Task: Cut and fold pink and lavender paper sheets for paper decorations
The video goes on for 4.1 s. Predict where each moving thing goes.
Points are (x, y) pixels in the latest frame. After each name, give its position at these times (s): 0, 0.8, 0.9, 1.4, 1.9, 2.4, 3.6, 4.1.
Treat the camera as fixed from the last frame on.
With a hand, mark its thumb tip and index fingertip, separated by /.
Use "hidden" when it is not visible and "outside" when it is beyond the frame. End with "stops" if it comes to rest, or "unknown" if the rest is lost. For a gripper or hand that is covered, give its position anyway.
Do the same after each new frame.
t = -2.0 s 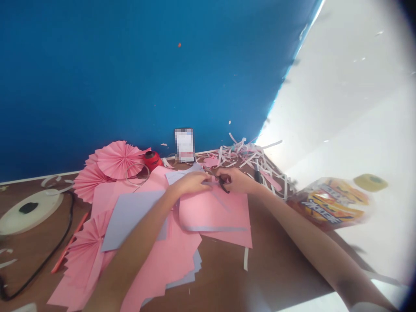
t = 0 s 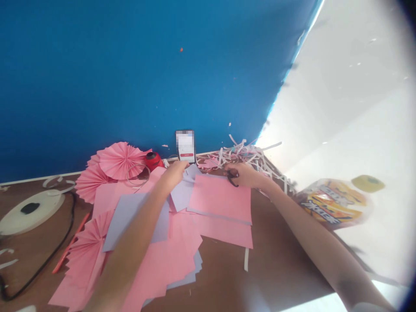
black-handled scissors: (228, 174) (229, 174) (229, 172) (220, 175) stops
left hand: (181, 174)/(189, 167) (208, 185)/(215, 174) (207, 184)/(214, 175) (204, 183)/(210, 171) (203, 184)/(208, 165) (202, 181)/(208, 164) (201, 183)/(208, 173) (202, 182)/(208, 173)
right hand: (235, 179)/(227, 176) (235, 178)/(227, 176) (235, 176)/(226, 173) (229, 179)/(219, 174) (230, 179)/(219, 173) (229, 179)/(218, 171) (230, 178)/(217, 172) (230, 181)/(216, 174)

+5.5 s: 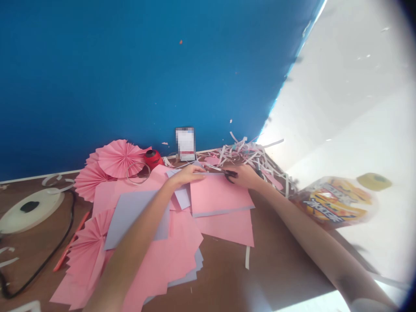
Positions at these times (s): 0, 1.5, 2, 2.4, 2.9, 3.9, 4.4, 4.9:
black-handled scissors: (224, 172) (230, 167) (232, 166) (225, 171) (223, 175) (224, 177) (225, 174) (222, 180)
stacked pink and lavender paper sheets: (220, 193) (216, 198) (216, 197) (218, 199) (215, 201) (215, 203) stops
right hand: (231, 175)/(221, 168) (228, 172)/(222, 165) (228, 169)/(224, 163) (234, 175)/(222, 168) (235, 178)/(220, 173) (235, 178)/(222, 176) (235, 176)/(223, 174) (235, 181)/(221, 179)

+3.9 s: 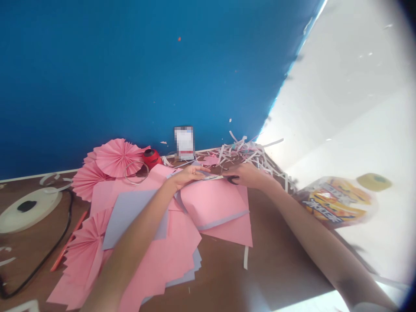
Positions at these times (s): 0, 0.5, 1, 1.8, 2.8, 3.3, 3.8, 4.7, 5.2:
stacked pink and lavender paper sheets: (214, 203) (215, 202) (216, 204) (217, 205) (218, 199) (218, 201) (219, 201) (219, 192) (218, 197)

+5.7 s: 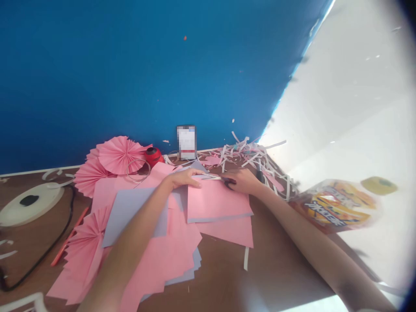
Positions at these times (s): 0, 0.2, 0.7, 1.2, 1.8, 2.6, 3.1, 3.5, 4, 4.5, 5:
black-handled scissors: (221, 179) (225, 178) (228, 175) (236, 168) (233, 171) (227, 175) (224, 172) (227, 170) (223, 177) (221, 179) (221, 181)
stacked pink and lavender paper sheets: (218, 199) (214, 205) (215, 206) (209, 198) (208, 192) (194, 201) (193, 202) (193, 203) (188, 205) stops
left hand: (202, 187)/(210, 177) (199, 191)/(210, 179) (211, 189)/(212, 182) (200, 178)/(209, 178) (199, 174)/(206, 173) (210, 178)/(214, 173) (207, 176)/(212, 169) (211, 178)/(214, 170) (206, 177)/(211, 172) (206, 177)/(212, 172) (205, 173)/(210, 173)
right hand: (231, 181)/(220, 176) (233, 180)/(224, 174) (233, 178)/(226, 169) (235, 170)/(232, 164) (231, 178)/(230, 172) (231, 178)/(226, 174) (233, 175)/(224, 169) (238, 173)/(224, 167) (235, 178)/(223, 176) (232, 180)/(222, 179) (233, 182)/(223, 181)

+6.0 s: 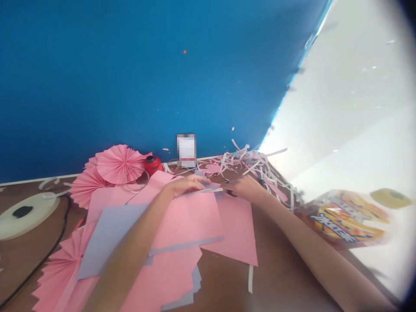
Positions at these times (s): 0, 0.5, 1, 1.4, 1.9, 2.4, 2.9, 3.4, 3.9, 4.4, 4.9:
stacked pink and lavender paper sheets: (189, 220) (191, 221) (191, 225) (194, 224) (199, 221) (194, 220) stops
left hand: (205, 189)/(212, 183) (206, 190)/(213, 185) (206, 184)/(213, 185) (202, 202)/(216, 186) (203, 198)/(212, 188) (203, 202)/(210, 198) (204, 200)/(205, 197) (204, 201)/(205, 199) (203, 203)/(207, 198) (200, 199)/(210, 189) (202, 201)/(213, 189)

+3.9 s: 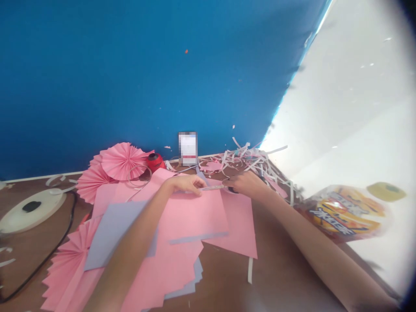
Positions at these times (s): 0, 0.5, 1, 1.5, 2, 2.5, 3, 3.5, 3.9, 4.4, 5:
black-handled scissors: (224, 186) (225, 186) (224, 187) (224, 187) (225, 183) (229, 176) (228, 179) (232, 176) stops
stacked pink and lavender paper sheets: (194, 215) (196, 214) (196, 215) (196, 215) (196, 211) (193, 209) (193, 211) (197, 198) (198, 203) (194, 193) (199, 198)
left hand: (204, 198)/(208, 194) (201, 195)/(211, 185) (203, 196)/(213, 185) (203, 196)/(214, 185) (206, 189)/(208, 187) (210, 181)/(201, 185) (208, 184)/(207, 186) (199, 161)/(200, 167) (202, 169)/(201, 172) (194, 162)/(194, 165) (193, 162)/(192, 164)
right hand: (235, 184)/(228, 186) (236, 185)/(229, 186) (235, 188)/(225, 187) (236, 186)/(228, 186) (236, 183)/(225, 181) (236, 179)/(227, 166) (236, 183)/(226, 173) (235, 179)/(234, 172) (235, 177)/(234, 170) (235, 179)/(231, 167) (233, 170)/(227, 167)

